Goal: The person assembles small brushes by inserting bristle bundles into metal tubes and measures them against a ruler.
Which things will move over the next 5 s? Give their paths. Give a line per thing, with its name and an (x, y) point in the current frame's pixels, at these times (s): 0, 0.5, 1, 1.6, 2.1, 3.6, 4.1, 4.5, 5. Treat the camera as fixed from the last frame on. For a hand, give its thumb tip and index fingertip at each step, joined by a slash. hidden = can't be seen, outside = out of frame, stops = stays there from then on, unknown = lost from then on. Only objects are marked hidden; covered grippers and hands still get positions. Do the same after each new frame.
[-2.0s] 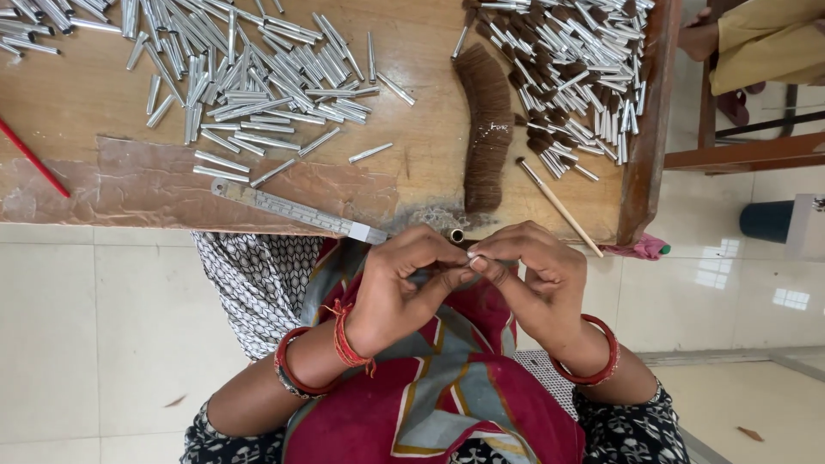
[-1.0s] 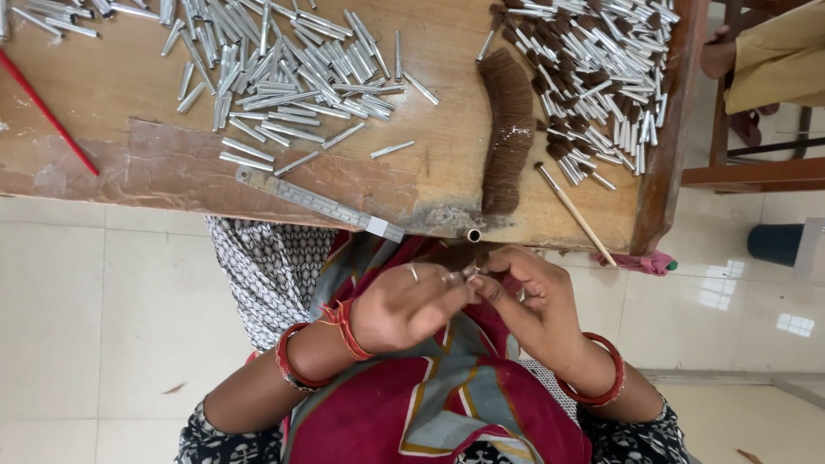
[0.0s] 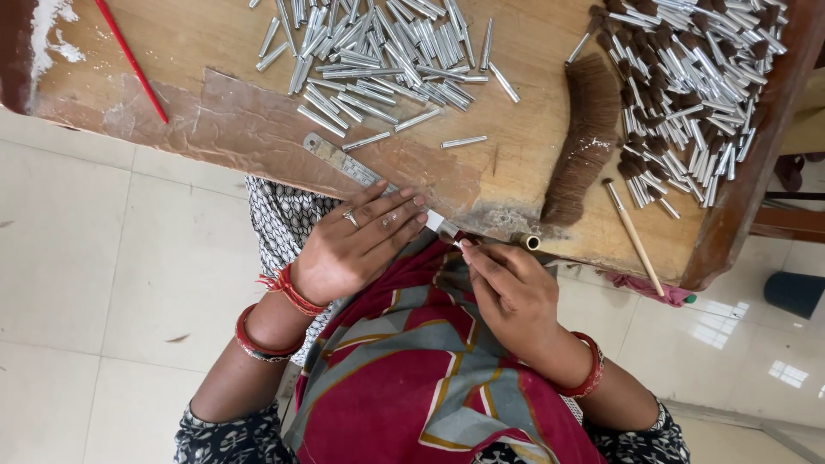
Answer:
silver tube with brown bristles: (458, 244) (456, 244) (497, 265) (577, 264) hidden hidden hidden hidden hidden
tuft of brown bristles: hidden hidden hidden hidden hidden (557, 240) (548, 238) (538, 265) (535, 282)
left hand: (398, 239)/(420, 212) (406, 241)/(424, 215) (487, 279)/(490, 263) (556, 273)/(558, 256) (553, 217)/(566, 210) (556, 219)/(567, 197) (559, 215)/(555, 187) (516, 273)/(517, 252) (526, 289)/(527, 285)
right hand: (473, 266)/(466, 244) (472, 268)/(462, 243) (518, 283)/(524, 271) (598, 267)/(602, 263) (589, 260)/(579, 237) (561, 262)/(557, 245) (559, 261)/(557, 235) (550, 268)/(552, 260) (542, 293)/(544, 281)

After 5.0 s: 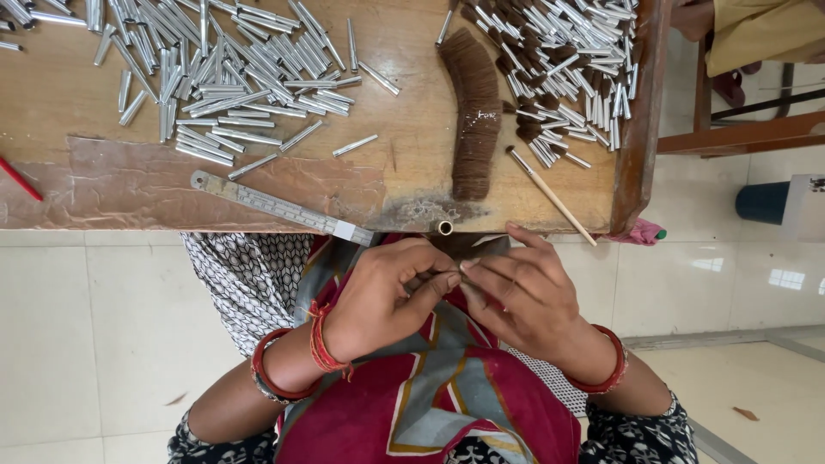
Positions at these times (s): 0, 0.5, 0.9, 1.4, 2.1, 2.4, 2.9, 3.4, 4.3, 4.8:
small brass cup: (445, 228) (445, 228) (448, 234) (452, 235) (450, 244) (453, 236) (450, 234) (450, 232) (447, 230) (444, 228)
tuft of brown bristles: (458, 269) (456, 283) (461, 236) (453, 231) (451, 241) (453, 235) (451, 232) (451, 230) (447, 228) (460, 274)
left hand: (450, 280)/(450, 275) (441, 284)/(445, 284) (435, 244)/(440, 220) (434, 250)/(448, 218) (433, 258)/(434, 187) (434, 254)/(437, 185) (441, 252)/(429, 223) (445, 250)/(431, 220) (435, 246)/(430, 228) (447, 279)/(460, 274)
right hand: (471, 278)/(464, 267) (466, 287)/(465, 274) (475, 243)/(473, 232) (467, 247)/(463, 222) (456, 264)/(456, 232) (459, 246)/(459, 220) (454, 239)/(449, 216) (458, 244)/(451, 215) (450, 234)/(446, 218) (474, 277)/(471, 268)

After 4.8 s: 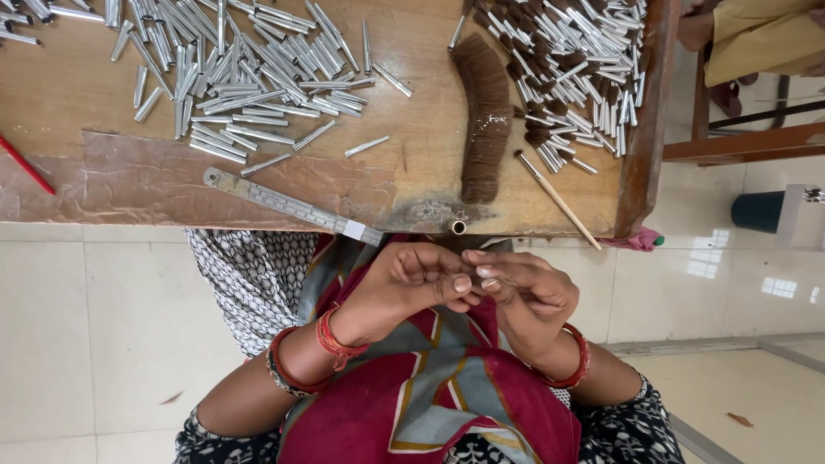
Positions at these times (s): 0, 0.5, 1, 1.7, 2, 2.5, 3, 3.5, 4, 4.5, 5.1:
silver metal tube: hidden hidden hidden hidden hidden (455, 272) (471, 285) (466, 268) (468, 269) (467, 270) (465, 263)
tuft of brown bristles: (473, 276) (470, 272) (460, 290) (466, 283) (466, 278) (484, 269) (478, 280) (475, 271) (475, 273) (482, 277) (484, 266)
left hand: (461, 281)/(473, 276) (447, 278)/(448, 277) (457, 296)/(455, 295) (328, 128)/(331, 128) (312, 128)/(323, 102) (449, 270)/(453, 250) (458, 273)/(456, 268) (449, 261)/(447, 255) (449, 264)/(448, 255) (455, 272)/(452, 257) (448, 266)/(444, 255)
right hand: (487, 279)/(485, 270) (512, 269)/(507, 260) (471, 301)/(470, 280) (497, 289)/(491, 277) (496, 287)/(488, 275) (497, 281)/(498, 273) (484, 287)/(491, 282) (479, 279)/(479, 261) (478, 282)/(477, 258) (486, 286)/(480, 263) (475, 290)/(490, 258)

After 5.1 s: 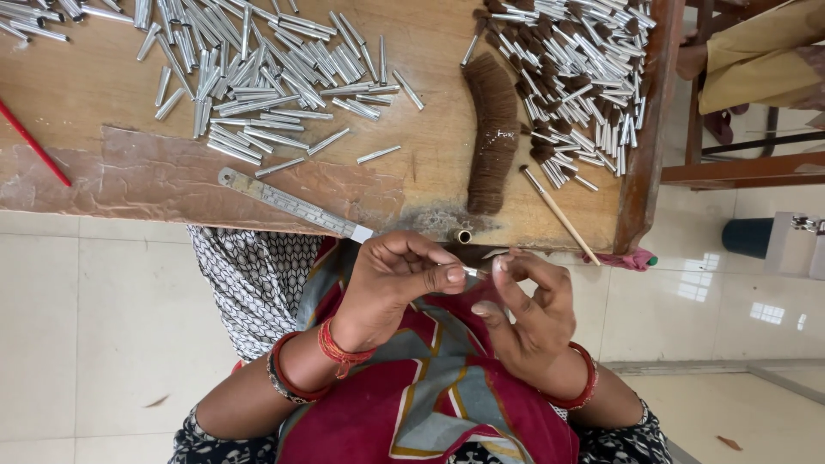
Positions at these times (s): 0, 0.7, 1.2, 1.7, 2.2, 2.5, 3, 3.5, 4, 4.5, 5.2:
silver metal tube: (467, 271) (465, 263) (435, 231) (451, 241) (451, 238) (468, 256) (474, 264) (475, 271) (430, 283) (391, 257) (546, 190)
wooden stick with metal tip: (561, 215) (561, 215) (524, 280) (510, 282) (558, 228) (571, 214) stops
tuft of brown bristles: (485, 275) (483, 275) hidden hidden hidden hidden hidden hidden (429, 273) (384, 250) (535, 180)
left hand: (450, 273)/(446, 262) (455, 272)/(454, 253) (433, 237)/(435, 222) (447, 250)/(448, 237) (444, 250)/(446, 232) (461, 273)/(461, 252) (467, 282)/(466, 266) (468, 285)/(468, 262) (403, 297)/(414, 283) (337, 262)/(349, 233) (407, 240)/(408, 222)
right hand: (474, 298)/(492, 267) (485, 275)/(496, 255) (514, 270)/(518, 257) (496, 280)/(496, 262) (548, 227)/(549, 212) (491, 261)/(493, 243) (482, 267)/(482, 260) (480, 274)/(483, 258) (451, 286)/(446, 269) (415, 271)/(403, 255) (555, 212)/(560, 195)

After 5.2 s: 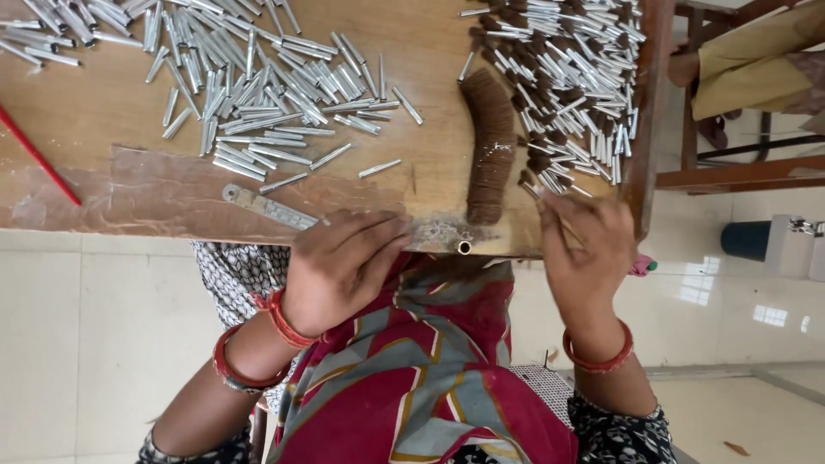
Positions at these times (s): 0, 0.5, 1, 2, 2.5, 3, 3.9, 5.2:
silver metal tube: (534, 193) (547, 175) stops
tuft of brown bristles: hidden (488, 222) (492, 221) (480, 237) (478, 251) (469, 277) (475, 249) (472, 251)
left hand: (400, 245)/(400, 227) (477, 212)/(486, 206) (484, 216)/(486, 200) (485, 203)/(481, 183) (427, 252)/(421, 236) (458, 284)/(459, 278) (455, 259)/(456, 234) (448, 263)/(461, 205)
right hand: (544, 214)/(547, 198) (517, 258)/(492, 238) (497, 249)/(492, 231) (493, 248)/(493, 236) (489, 259)/(488, 247) (478, 287)/(477, 278) (488, 256)/(488, 244) (467, 265)/(469, 236)

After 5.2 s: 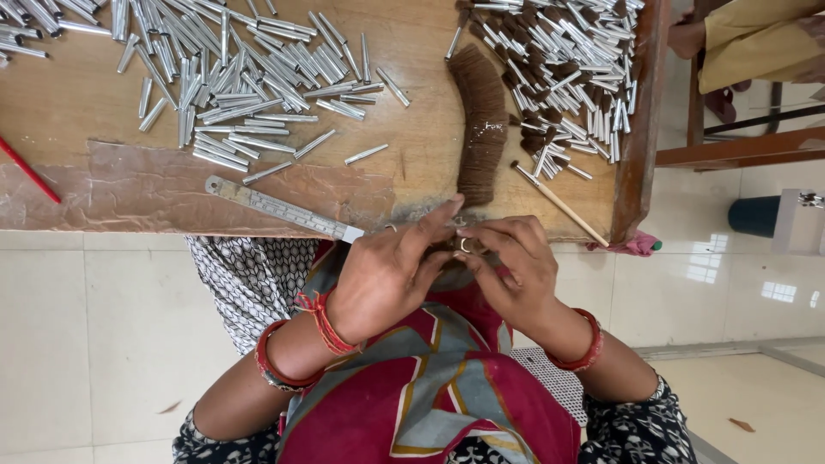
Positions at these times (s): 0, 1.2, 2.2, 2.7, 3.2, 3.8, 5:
small brass cup: (467, 245) (464, 235) (455, 234) stops
tuft of brown bristles: (467, 244) (464, 234) (455, 232) (472, 248) (465, 274) (461, 283) (460, 275)
left hand: (442, 257)/(452, 197) (457, 251)/(443, 224) (447, 249)/(443, 233) (460, 276)/(450, 247) (459, 280)/(465, 281) (455, 285)/(454, 285) (363, 142)/(360, 125)
right hand: (463, 257)/(463, 228) (465, 247)/(462, 220) (460, 246)/(458, 221) (487, 249)/(484, 241) (483, 282)/(479, 271) (472, 297)/(467, 269) (496, 281)/(485, 265)

